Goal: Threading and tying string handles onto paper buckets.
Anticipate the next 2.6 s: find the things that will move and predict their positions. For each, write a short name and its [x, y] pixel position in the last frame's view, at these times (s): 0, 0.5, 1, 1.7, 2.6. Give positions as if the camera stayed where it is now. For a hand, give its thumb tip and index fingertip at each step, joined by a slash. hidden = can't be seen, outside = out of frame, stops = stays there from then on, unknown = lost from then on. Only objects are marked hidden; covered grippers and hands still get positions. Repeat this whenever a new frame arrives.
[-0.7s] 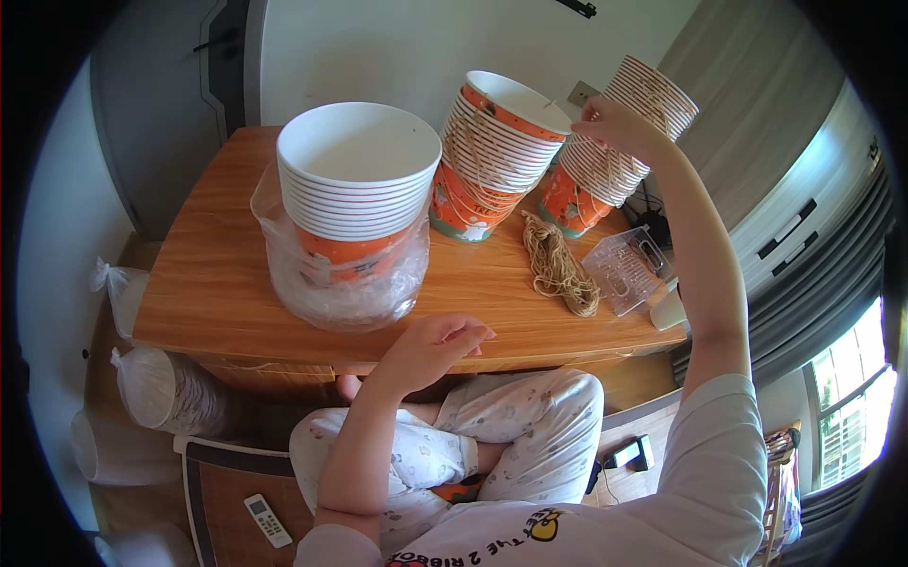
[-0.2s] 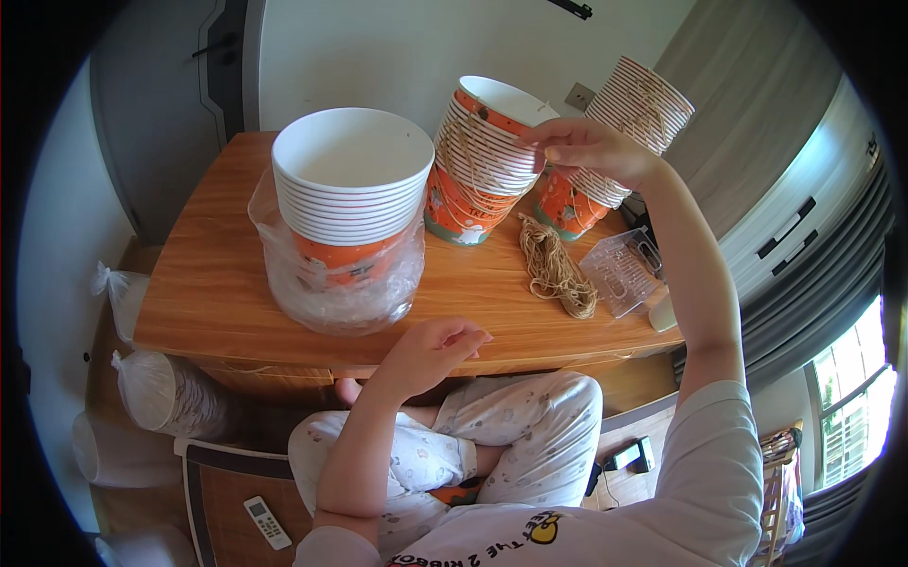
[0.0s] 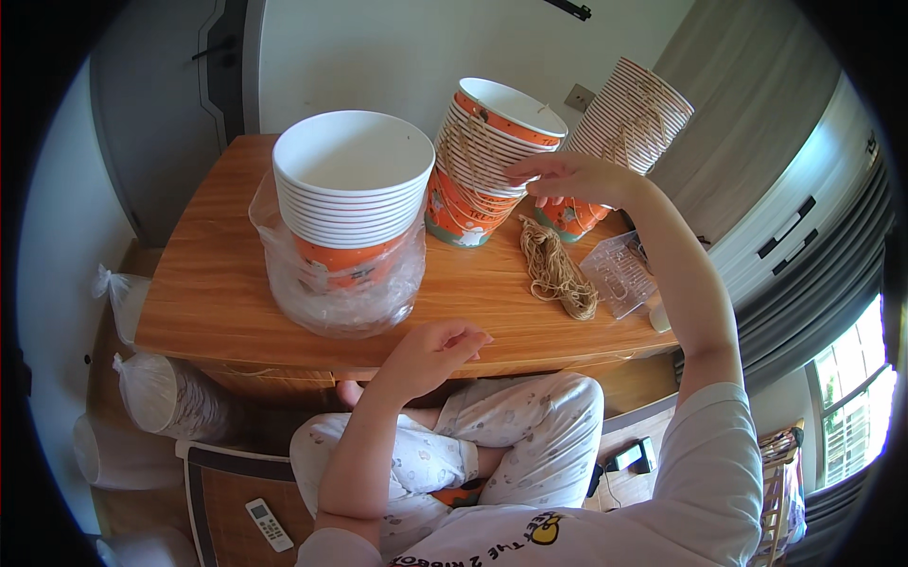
left hand: [483, 339]/[481, 344] [481, 337]/[479, 348] [478, 336]/[478, 345] [479, 335]/[476, 347] [416, 282]/[415, 252]
right hand: [530, 183]/[512, 176] [567, 142]/[555, 144] [553, 130]/[549, 140] [479, 113]/[496, 83] [362, 205]/[361, 198]

